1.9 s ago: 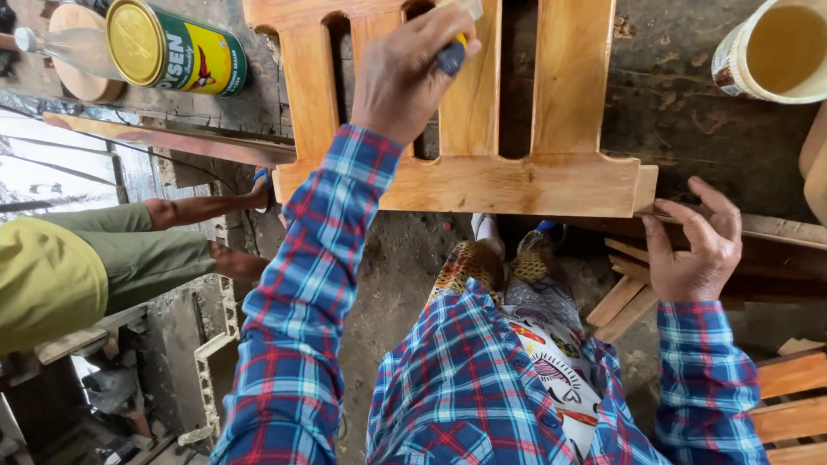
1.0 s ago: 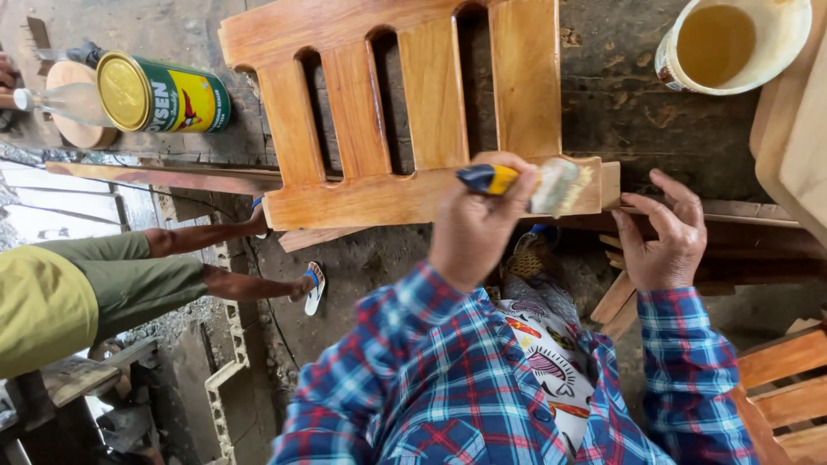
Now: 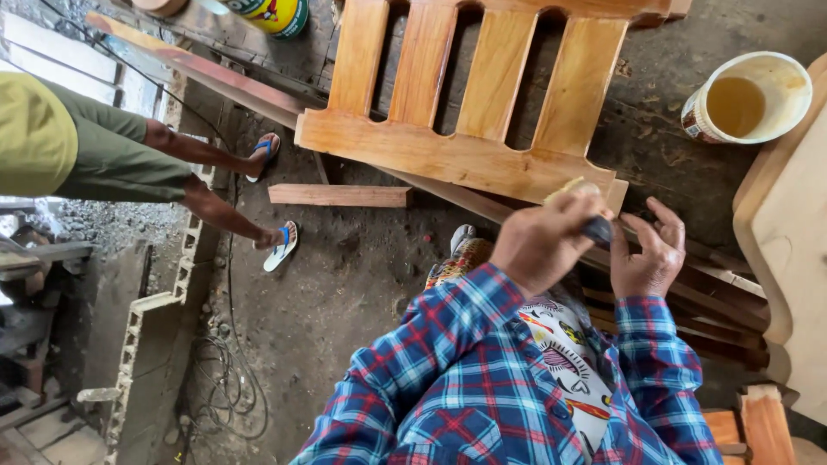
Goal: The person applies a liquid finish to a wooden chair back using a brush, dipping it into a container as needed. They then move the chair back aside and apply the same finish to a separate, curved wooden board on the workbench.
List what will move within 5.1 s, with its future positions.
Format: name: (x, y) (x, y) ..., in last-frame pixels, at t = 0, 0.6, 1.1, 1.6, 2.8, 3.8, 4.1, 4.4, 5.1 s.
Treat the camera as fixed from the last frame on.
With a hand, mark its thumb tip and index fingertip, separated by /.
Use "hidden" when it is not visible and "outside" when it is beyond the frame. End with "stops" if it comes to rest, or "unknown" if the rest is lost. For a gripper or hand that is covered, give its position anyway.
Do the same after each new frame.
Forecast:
paintbrush with yellow and dark blue handle: (581, 213) (483, 158) (434, 139) (533, 181) (550, 201) (586, 179) (479, 161) (570, 165) (523, 169)
left hand: (593, 225)/(594, 200) (508, 166)/(506, 158) (440, 134)/(430, 125) (546, 198)/(548, 183) (567, 213)/(564, 197) (593, 178)/(588, 172) (488, 157)/(486, 154) (579, 159)/(575, 155) (534, 161)/(527, 160)

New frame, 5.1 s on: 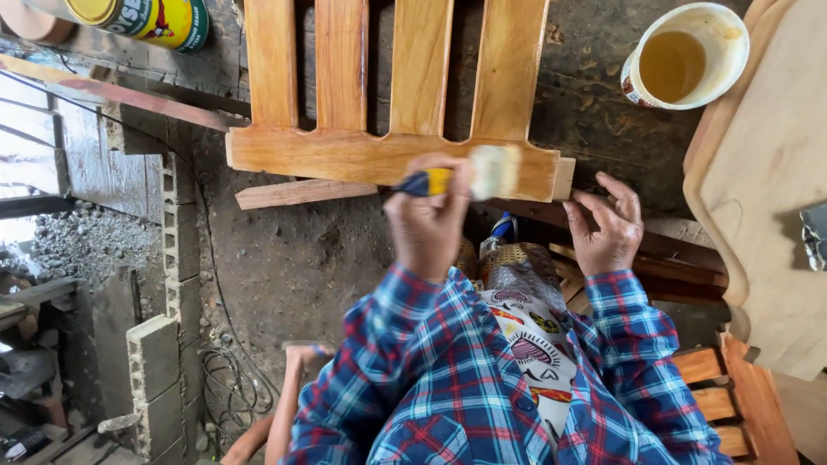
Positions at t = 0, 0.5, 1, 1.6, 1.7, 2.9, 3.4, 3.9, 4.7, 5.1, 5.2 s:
paintbrush with yellow and dark blue handle: (456, 178) (393, 193) (497, 183) (311, 133) (354, 116) (413, 50) (381, 88) (399, 159) (395, 34) (363, 165) (356, 158)
left hand: (467, 168)/(459, 168) (402, 189)/(395, 189) (498, 180)/(494, 177) (347, 128)/(335, 120) (378, 122)/(372, 110) (411, 63)/(428, 59) (383, 101)/(396, 83) (400, 168)/(410, 169) (404, 53)/(396, 51) (375, 180)/(374, 164) (372, 167)/(372, 160)
right hand: (567, 203)/(577, 198) (569, 201)/(579, 198) (572, 200)/(579, 195) (574, 203)/(577, 196) (575, 204)/(577, 194) (578, 215)/(573, 195) stops

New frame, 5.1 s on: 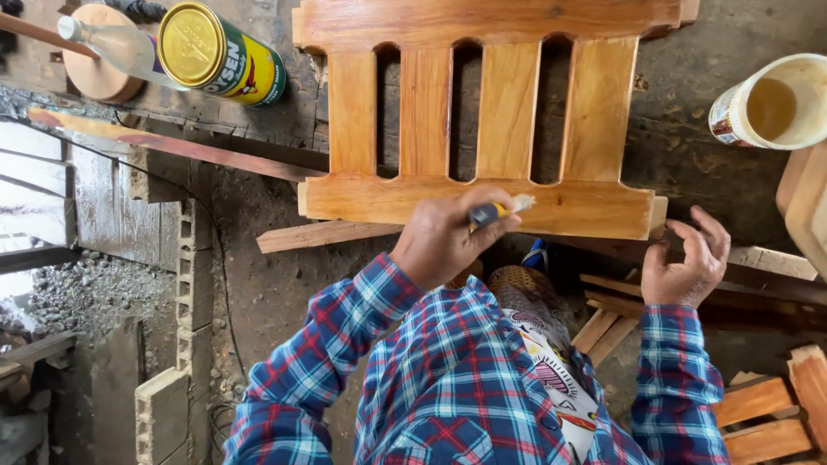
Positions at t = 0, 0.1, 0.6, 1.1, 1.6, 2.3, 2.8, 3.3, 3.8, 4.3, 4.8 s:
paintbrush with yellow and dark blue handle: (500, 209) (500, 203) (476, 223) (314, 210) (594, 202) (455, 166) (425, 62) (437, 211) (422, 83) (352, 78) (341, 172)
left hand: (515, 224)/(512, 209) (521, 212)/(516, 204) (478, 219)/(472, 215) (328, 197)/(320, 197) (613, 207)/(600, 193) (482, 166)/(479, 155) (443, 68)/(440, 61) (446, 214)/(445, 220) (425, 97)/(435, 93) (367, 93)/(364, 82) (350, 181)/(351, 181)
right hand: (673, 243)/(670, 224) (673, 244)/(672, 224) (676, 242)/(672, 223) (674, 246)/(672, 222) (673, 245)/(671, 222) (674, 246)/(671, 225) (675, 241)/(670, 221) (663, 238)/(670, 223) (654, 231)/(666, 226) (653, 219)/(669, 223) (655, 214)/(669, 221)

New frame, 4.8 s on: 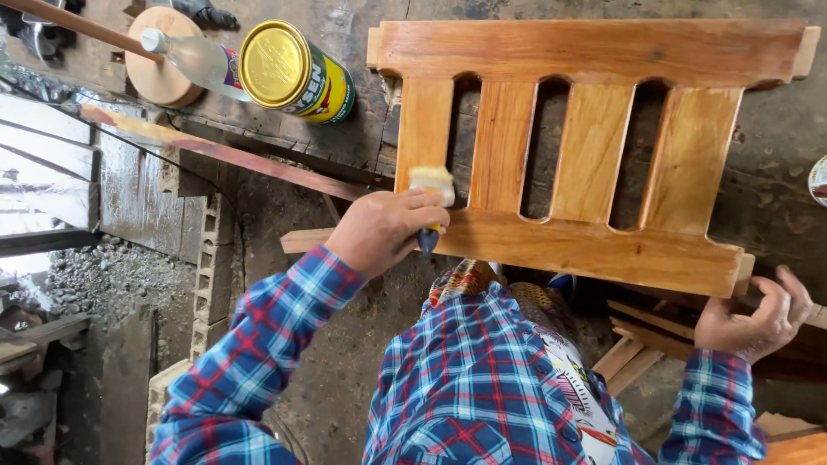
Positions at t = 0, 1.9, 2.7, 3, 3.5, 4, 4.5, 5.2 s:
paintbrush with yellow and dark blue handle: (430, 211) hidden outside outside (609, 15) (401, 15) (474, 14) outside
left hand: (439, 221)/(440, 220) outside outside outside (623, 3)/(608, 11) (412, 6)/(404, 13) (492, 12)/(484, 2) (614, 5)/outside
right hand: (738, 269)/(756, 279) (739, 281)/(757, 281) (741, 293)/(757, 281) (740, 293)/(754, 281) (742, 294)/(757, 282) (739, 282)/(755, 279) (738, 271)/(753, 276) (740, 273)/(752, 279)

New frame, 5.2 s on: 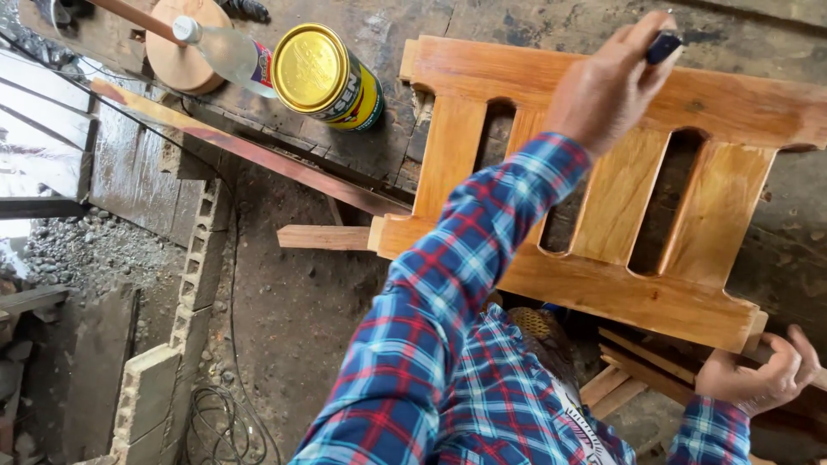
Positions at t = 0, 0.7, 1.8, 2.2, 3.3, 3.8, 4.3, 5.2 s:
paintbrush with yellow and dark blue handle: (664, 41) (453, 13) (598, 23) outside (663, 85) (332, 244) (298, 257) (301, 231)
left hand: (662, 63)/(661, 18) (457, 27)/(453, 1) (613, 28)/(613, 19) outside (671, 72)/(656, 70) (302, 228)/(307, 228) (269, 231)/(274, 235) (315, 219)/(307, 229)
right hand: (747, 331)/(759, 339) (742, 330)/(759, 337) (748, 354)/(757, 335) (749, 355)/(755, 337) (776, 362)/(793, 339) (763, 324)/(740, 333) (753, 330)/(735, 334) (759, 332)/(732, 330)

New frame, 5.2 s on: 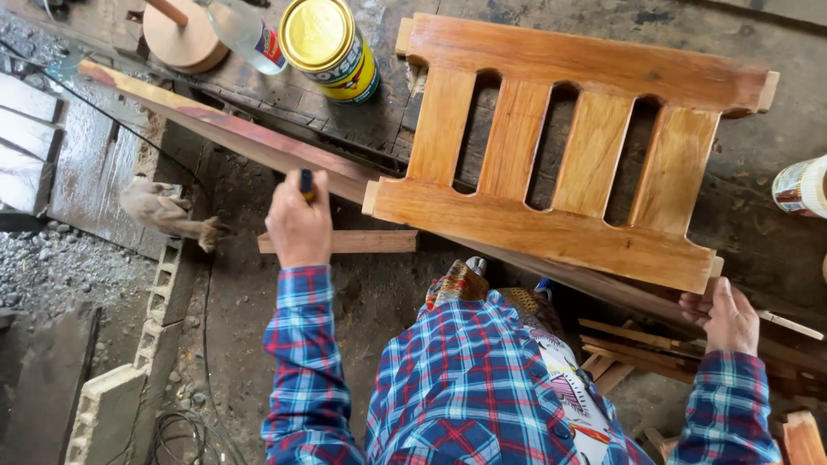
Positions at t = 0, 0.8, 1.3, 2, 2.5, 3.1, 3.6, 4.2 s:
paintbrush with yellow and dark blue handle: (308, 189) (564, 249) (402, 211) (583, 266) (665, 266) (571, 237) (607, 238) (291, 194)
left hand: (323, 175)/(313, 189) (588, 269)/(595, 258) (414, 193)/(409, 199) (589, 264)/(582, 258) (689, 263)/(684, 262) (570, 220)/(563, 222) (637, 230)/(637, 225) (305, 176)/(301, 187)
right hand: (724, 279)/(701, 282) (726, 277)/(699, 279) (717, 276)/(690, 278) (709, 274)/(687, 289) (707, 272)/(687, 287) (706, 272)/(685, 282) (708, 275)/(686, 279) (723, 271)/(695, 272)

